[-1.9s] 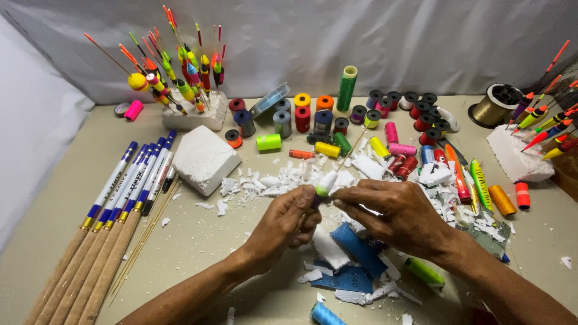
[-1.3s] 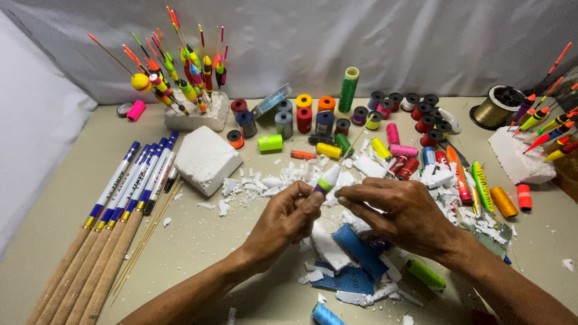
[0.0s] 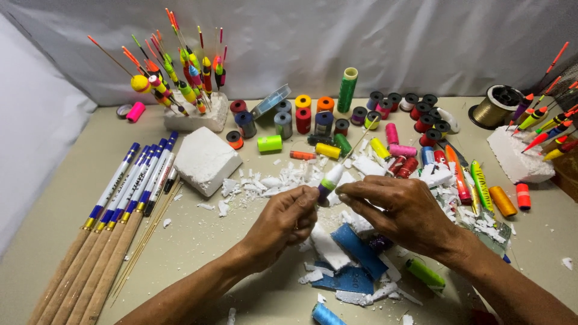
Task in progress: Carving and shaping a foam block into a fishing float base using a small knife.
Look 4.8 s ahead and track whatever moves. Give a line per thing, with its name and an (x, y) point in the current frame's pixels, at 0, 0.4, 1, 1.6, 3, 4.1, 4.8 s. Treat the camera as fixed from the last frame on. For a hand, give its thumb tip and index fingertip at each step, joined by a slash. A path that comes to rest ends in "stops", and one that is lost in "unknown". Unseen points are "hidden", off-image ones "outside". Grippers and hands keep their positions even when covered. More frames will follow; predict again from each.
left hand: (314, 195)/(323, 209) (312, 191)/(327, 207) (317, 195)/(318, 197) (311, 189)/(329, 209) (319, 197)/(324, 202) (314, 193)/(327, 208) (312, 192)/(328, 207)

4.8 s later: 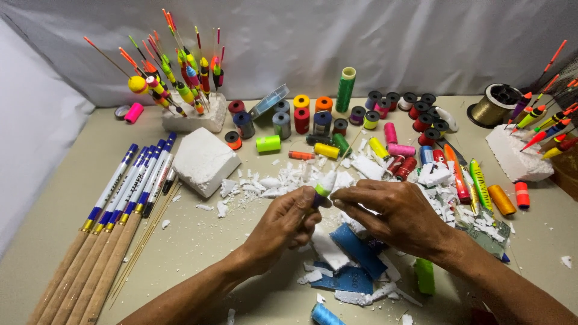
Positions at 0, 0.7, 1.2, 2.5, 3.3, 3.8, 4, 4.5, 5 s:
left hand: (310, 193)/(327, 207) (316, 197)/(321, 209) (315, 196)/(325, 211) (315, 197)/(321, 210) (313, 193)/(321, 204) (311, 192)/(321, 204) (319, 200)/(323, 207) (313, 193)/(328, 205) (318, 197)/(321, 204)

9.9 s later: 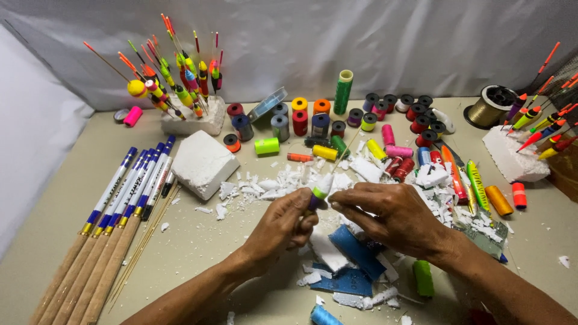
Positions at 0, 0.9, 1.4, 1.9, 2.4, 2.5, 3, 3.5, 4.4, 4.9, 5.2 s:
left hand: (308, 194)/(326, 206) (309, 197)/(326, 206) (310, 194)/(315, 198) (313, 196)/(316, 209) (310, 196)/(320, 212) (315, 200)/(318, 208) (308, 195)/(326, 211) (315, 200)/(319, 204) (309, 194)/(328, 207) stops

